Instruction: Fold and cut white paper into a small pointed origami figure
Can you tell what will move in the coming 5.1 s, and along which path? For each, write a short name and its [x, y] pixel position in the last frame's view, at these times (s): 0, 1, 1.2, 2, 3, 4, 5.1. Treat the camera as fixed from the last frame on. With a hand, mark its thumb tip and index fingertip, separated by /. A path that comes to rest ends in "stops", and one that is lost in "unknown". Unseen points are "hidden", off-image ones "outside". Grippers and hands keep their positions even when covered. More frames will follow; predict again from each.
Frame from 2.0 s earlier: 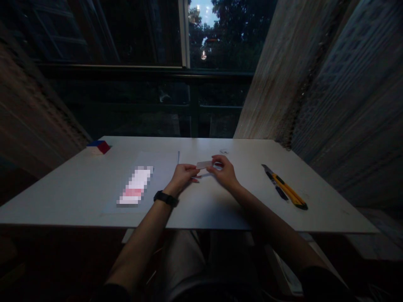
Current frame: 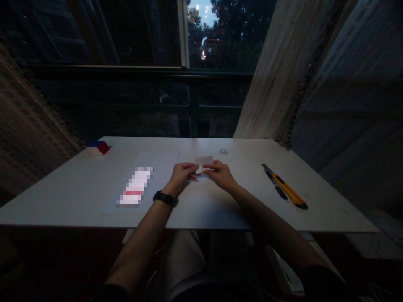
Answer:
right hand: [204, 172]/[203, 167] [205, 170]/[203, 165] [206, 169]/[204, 165] [205, 169]/[202, 168] [206, 169]/[208, 161] [202, 173]/[208, 162] [206, 169]/[213, 161]

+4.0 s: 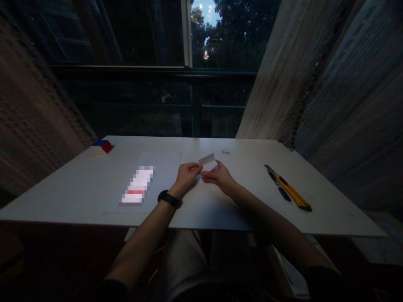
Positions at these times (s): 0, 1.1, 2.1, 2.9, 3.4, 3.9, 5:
small folded white paper: [208, 164] [209, 163] [205, 166] [203, 163] [207, 169] [208, 171] [208, 178]
right hand: [204, 173]/[210, 162] [208, 169]/[215, 161] [209, 170]/[214, 162] [212, 163]/[215, 160] [212, 170]/[212, 166] [214, 167]/[210, 166] [206, 174]/[207, 176]

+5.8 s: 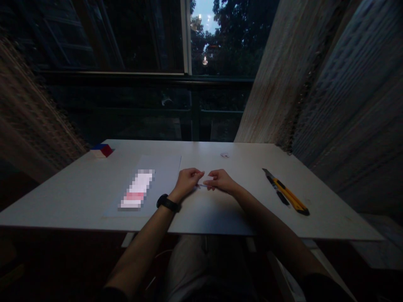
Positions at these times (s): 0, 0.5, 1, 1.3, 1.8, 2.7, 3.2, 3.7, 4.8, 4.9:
small folded white paper: [203, 180] [207, 176] [208, 173] [208, 173] [208, 180] [207, 174] [207, 177] [205, 176] [204, 173] [204, 171]
left hand: [204, 173]/[202, 177] [207, 174]/[205, 171] [205, 171]/[203, 168] [205, 173]/[204, 168] [205, 176]/[202, 183] [204, 172]/[203, 177] [206, 174]/[202, 181] [204, 171]/[203, 178] [200, 167]/[201, 165] [199, 167]/[200, 164]
right hand: [204, 183]/[207, 182] [209, 181]/[207, 172] [207, 176]/[207, 168] [208, 176]/[209, 171] [208, 174]/[210, 178] [208, 176]/[209, 168] [207, 179]/[207, 169] [208, 172]/[210, 170] [210, 174]/[208, 162] [210, 177]/[207, 165]

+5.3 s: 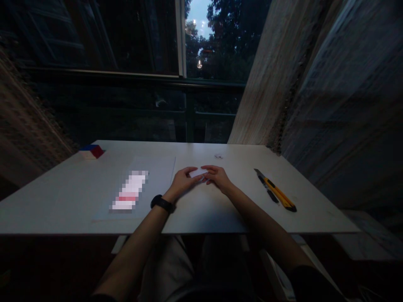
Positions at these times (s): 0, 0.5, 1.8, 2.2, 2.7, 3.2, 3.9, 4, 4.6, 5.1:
left hand: [202, 176]/[197, 170] [194, 168]/[195, 167] [194, 167]/[191, 175] [191, 166]/[189, 174] [190, 166]/[189, 173] [193, 167]/[190, 167] [198, 173]/[194, 171] [200, 177]/[196, 171] [197, 170]/[195, 173] [195, 168]/[196, 171]
right hand: [204, 176]/[202, 169] [203, 176]/[205, 166] [201, 178]/[205, 165] [200, 181]/[200, 173] [201, 179]/[204, 183] [201, 182]/[201, 175] [202, 179]/[204, 162] [203, 177]/[204, 161] [202, 179]/[200, 168] [205, 177]/[202, 174]

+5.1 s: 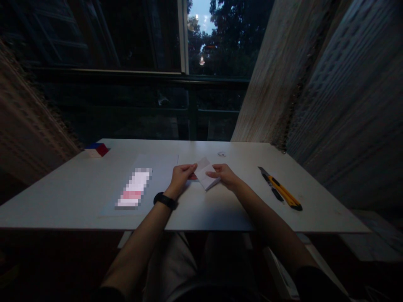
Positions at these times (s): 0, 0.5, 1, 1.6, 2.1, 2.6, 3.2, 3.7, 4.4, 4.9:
small folded white paper: [206, 174] [207, 175] [207, 172] [202, 167] [207, 175] [211, 178] [215, 180] [214, 178] [210, 174] [202, 175]
left hand: [198, 166]/[199, 169] [204, 173]/[202, 170] [201, 176]/[202, 176] [202, 173]/[196, 167] [200, 169]/[197, 173] [202, 173]/[204, 175] [204, 176]/[206, 179] [203, 177]/[205, 170] [199, 168]/[196, 165] [200, 168]/[197, 172]
right hand: [208, 175]/[205, 171] [211, 180]/[207, 173] [207, 172]/[207, 160] [210, 158]/[211, 155] [207, 162]/[208, 167] [210, 177]/[208, 175] [216, 177]/[212, 179] [218, 178]/[208, 169] [214, 173]/[209, 168] [208, 174]/[203, 167]

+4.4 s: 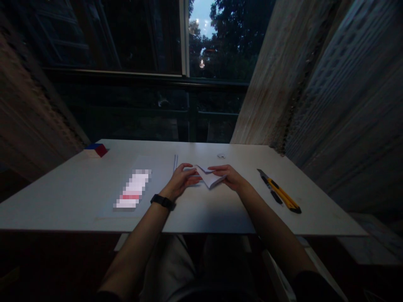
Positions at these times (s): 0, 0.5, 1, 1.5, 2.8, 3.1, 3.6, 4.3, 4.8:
small folded white paper: [209, 176] [202, 176] [202, 178] [199, 175] [204, 189] [204, 187] [203, 187] [197, 176] [198, 177]
left hand: [198, 170]/[195, 166] [199, 170]/[196, 174] [201, 172]/[197, 171] [200, 172]/[195, 172] [205, 185]/[204, 179] [204, 183]/[204, 178] [204, 181]/[203, 178] [197, 168]/[195, 170] [199, 171]/[196, 171]
right hand: [214, 175]/[208, 170] [207, 176]/[202, 168] [204, 177]/[204, 172] [202, 177]/[202, 171] [206, 178]/[212, 180] [207, 175]/[212, 177] [206, 173]/[209, 174] [202, 177]/[204, 179] [203, 175]/[203, 177]

